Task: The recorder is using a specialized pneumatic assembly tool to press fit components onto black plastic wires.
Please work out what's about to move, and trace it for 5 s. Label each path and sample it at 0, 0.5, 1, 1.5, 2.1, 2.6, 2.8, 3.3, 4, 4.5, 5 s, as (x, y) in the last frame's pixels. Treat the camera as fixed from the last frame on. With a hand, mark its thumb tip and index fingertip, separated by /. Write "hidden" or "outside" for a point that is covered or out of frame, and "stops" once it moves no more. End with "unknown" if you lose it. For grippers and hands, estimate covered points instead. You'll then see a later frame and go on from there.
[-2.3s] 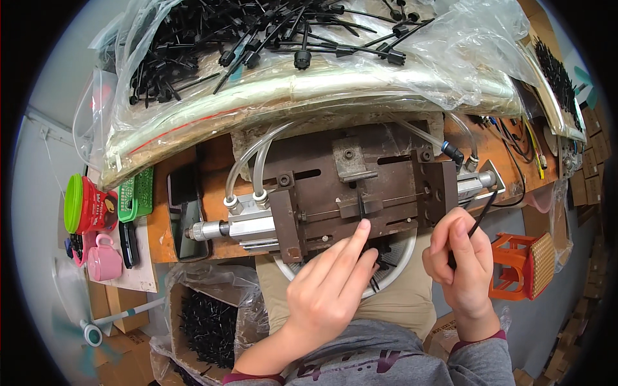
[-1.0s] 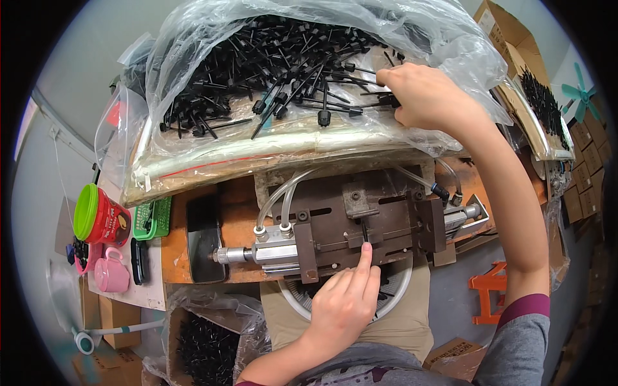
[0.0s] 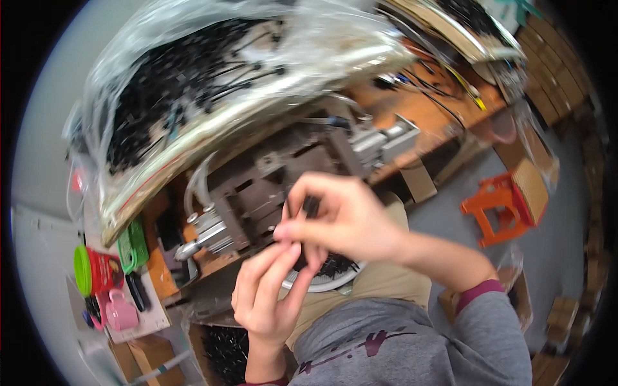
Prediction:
small bunch of black plastic stems: (309, 207) (310, 261) (310, 262) (391, 213) (385, 202) (393, 178) (388, 181) (324, 192) hidden hidden hidden
black plastic stem with cap: hidden hidden (294, 272) (282, 197) (283, 193) hidden hidden hidden hidden hidden hidden
black plastic stem with cap: hidden hidden hidden hidden (336, 227) (284, 191) (290, 189) hidden hidden hidden hidden
black plastic stem with cap: hidden hidden hidden hidden hidden hidden hidden hidden (235, 157) (289, 188) hidden
black plastic stem with cap: hidden hidden hidden hidden (260, 78) (260, 78) (260, 78) (260, 78) (260, 78) (268, 75) (257, 177)
left hand: (308, 263)/(290, 245) (293, 295)/(296, 284) (298, 299)/(295, 288) (307, 240)/(298, 227) (325, 249)/(306, 206) (313, 243)/(305, 223) (314, 235)/(306, 217) (263, 176)/(251, 157) (257, 198)/(241, 169) (311, 236)/(305, 220) (305, 208)/(275, 189)
right hand: (280, 222)/(290, 214) (304, 267)/(301, 269) (309, 269)/(302, 260) (380, 225)/(368, 219) (391, 192)/(379, 186) (408, 181)/(367, 162) (431, 173)/(362, 164) (335, 227)/(327, 207) (290, 164)/(281, 144) (275, 73)/(269, 69) (289, 190)/(272, 175)

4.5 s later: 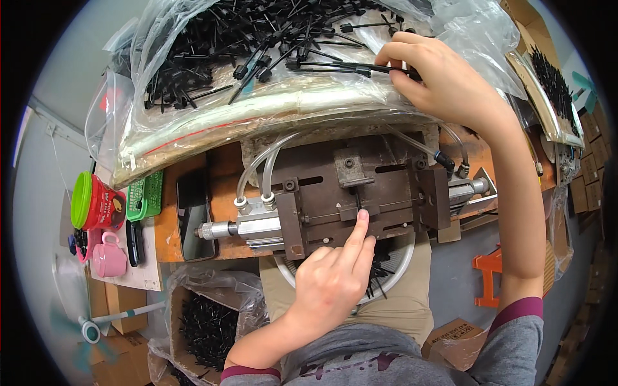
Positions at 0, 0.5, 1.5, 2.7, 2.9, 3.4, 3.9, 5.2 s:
black plastic stem with cap: (388, 69) (348, 185) (359, 200) hidden hidden hidden hidden hidden
black plastic stem with cap: hidden hidden (445, 247) (343, 191) (356, 207) (360, 199) hidden hidden
black plastic stem with cap: hidden hidden hidden hidden hidden (366, 12) (364, 213) hidden
left hand: (362, 259)/(365, 242) (384, 238)/(374, 213) (368, 253)/(362, 230) (344, 254)/(343, 223) (361, 277)/(361, 258) (369, 256)/(367, 242) (373, 249)/(349, 200) (368, 242)/(359, 215)
right hand: (398, 71)/(391, 63) (383, 217)/(370, 191) (432, 267)/(436, 233) (261, 48)/(278, 13) (262, 61)/(276, 32) (331, 22)/(338, 22) (358, 175)/(342, 138) (406, 167)/(401, 131)

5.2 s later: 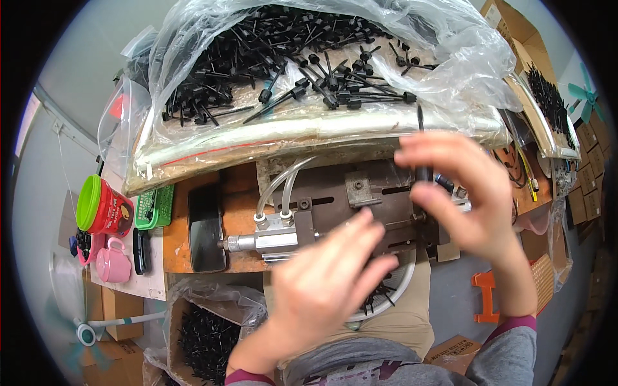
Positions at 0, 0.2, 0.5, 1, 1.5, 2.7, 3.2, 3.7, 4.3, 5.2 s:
black plastic stem with cap: (423, 152) (394, 218) (369, 219) hidden hidden hidden hidden hidden hidden hidden
black plastic stem with cap: (371, 100) (371, 100) (366, 102) (358, 192) (369, 218) hidden hidden hidden hidden hidden
bunch of black plastic stems: (381, 95) (381, 95) (381, 95) (381, 95) (366, 88) (436, 223) (417, 251) (447, 244) (452, 248) (458, 252)
black plastic stem with cap: hidden hidden hidden hidden hidden hidden (399, 278) (368, 225) hidden hidden
left hand: (379, 256)/(372, 231) (345, 128)/(336, 109) (344, 100)/(329, 89) (362, 255)/(367, 227) (372, 273)/(373, 259) (373, 285)/(374, 270) (385, 291)/(396, 267) (370, 274)/(378, 259) (364, 271)/(374, 257) (371, 276)/(372, 263)
right hand: (415, 189)/(412, 158) (399, 264)/(402, 249) (383, 276)/(382, 266) (400, 112)/(397, 90) (387, 100)/(371, 81) (425, 212)/(424, 183) (415, 256)/(410, 234) (423, 239)/(430, 225) (433, 252)/(437, 240) (437, 246)/(439, 236)

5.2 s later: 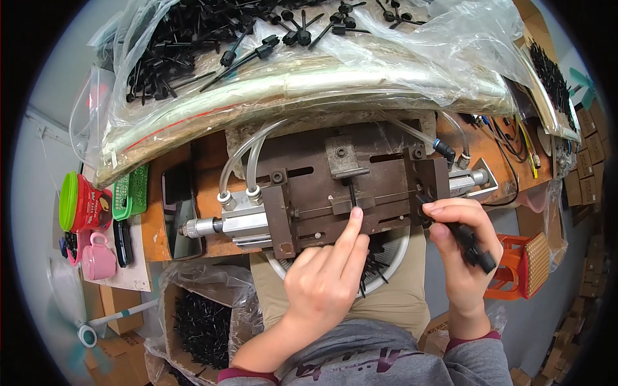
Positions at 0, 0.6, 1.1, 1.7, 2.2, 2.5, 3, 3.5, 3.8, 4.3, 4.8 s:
bunch of black plastic stems: (458, 234) (403, 270) (440, 254) (439, 235) (410, 233) (351, 194) (353, 202) hidden hidden hidden hidden
black plastic stem with cap: (242, 65) (242, 65) (242, 65) (242, 65) (242, 65) (242, 65) (264, 66) (286, 106) (353, 199) (352, 192) hidden
black plastic stem with cap: hidden hidden hidden hidden hidden hidden hidden (264, 63) (282, 67) (391, 152) (375, 206)
left hand: (357, 256)/(357, 242) (385, 289)/(386, 259) (356, 259)/(359, 237) (358, 268)/(364, 246) (346, 236)/(355, 212) (267, 51)/(247, 29) (280, 70)/(260, 59) (300, 167)/(301, 110) (358, 269)/(365, 245) (360, 255)/(359, 237) (302, 140)/(293, 106)
right hand: (432, 224)/(434, 213) (390, 268)/(383, 228) (412, 238)/(415, 207) (418, 234)/(415, 206) (395, 261)/(407, 241) (367, 255)/(367, 246) (360, 243)/(369, 222) (295, 51)/(291, 39) (284, 73)/(283, 65) (397, 217)/(404, 171) (380, 258)/(383, 246)

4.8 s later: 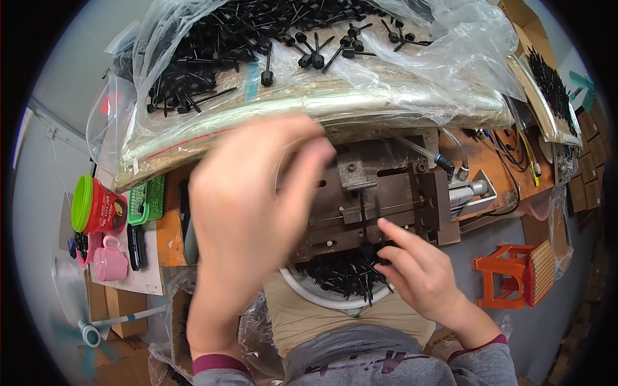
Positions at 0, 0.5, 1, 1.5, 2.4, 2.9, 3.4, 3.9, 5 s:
black plastic stem with cap: (378, 217) (355, 205) hidden hidden hidden hidden hidden hidden hidden
black plastic stem with cap: (267, 69) (270, 69) (356, 202) (356, 204) hidden hidden hidden hidden hidden
bunch of black plastic stems: (313, 57) (313, 57) (306, 60) (324, 36) (437, 212) (437, 230) (407, 265) (444, 239) (432, 228)
left hand: (310, 158)/(302, 128) (282, 89)/(271, 71) (363, 271)/(365, 250) (368, 259)/(366, 245) (361, 276)/(362, 256) (364, 269)/(366, 248) (396, 314)/(384, 276) (364, 278)/(369, 258) (358, 269)/(361, 252)
right hand: (383, 266)/(386, 254) (367, 263)/(370, 253) (313, 50)/(297, 45) (318, 42)/(317, 29) (421, 212)/(413, 212) (415, 231)/(419, 229) (392, 267)/(390, 246) (424, 237)/(428, 220) (426, 230)/(423, 213)

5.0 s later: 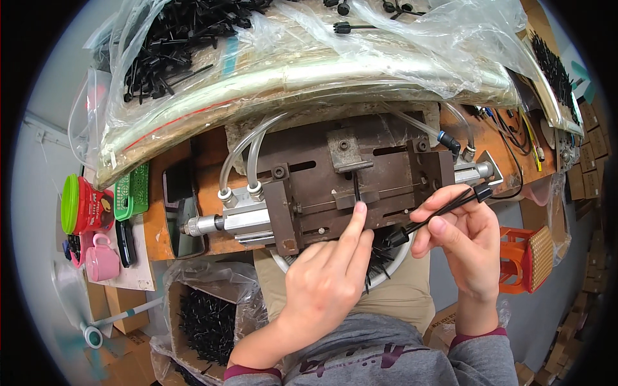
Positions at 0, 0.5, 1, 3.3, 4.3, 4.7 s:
bunch of black plastic stems: (439, 214) (438, 220) (460, 204) hidden hidden hidden
black plastic stem with cap: hidden (388, 232) (356, 187) hidden hidden hidden
black plastic stem with cap: (351, 27) (351, 27) (351, 27) (411, 195) (392, 197) (375, 194)
left hand: (358, 256)/(361, 237) (381, 288)/(399, 266) (362, 254)/(361, 234) (375, 258)/(374, 229) (363, 253)/(364, 235) (386, 217)/(372, 193)
right hand: (433, 216)/(430, 197) (420, 226)/(411, 209) (514, 209)/(435, 179) (411, 226)/(399, 196) (394, 248)/(397, 227) (375, 252)/(370, 239)

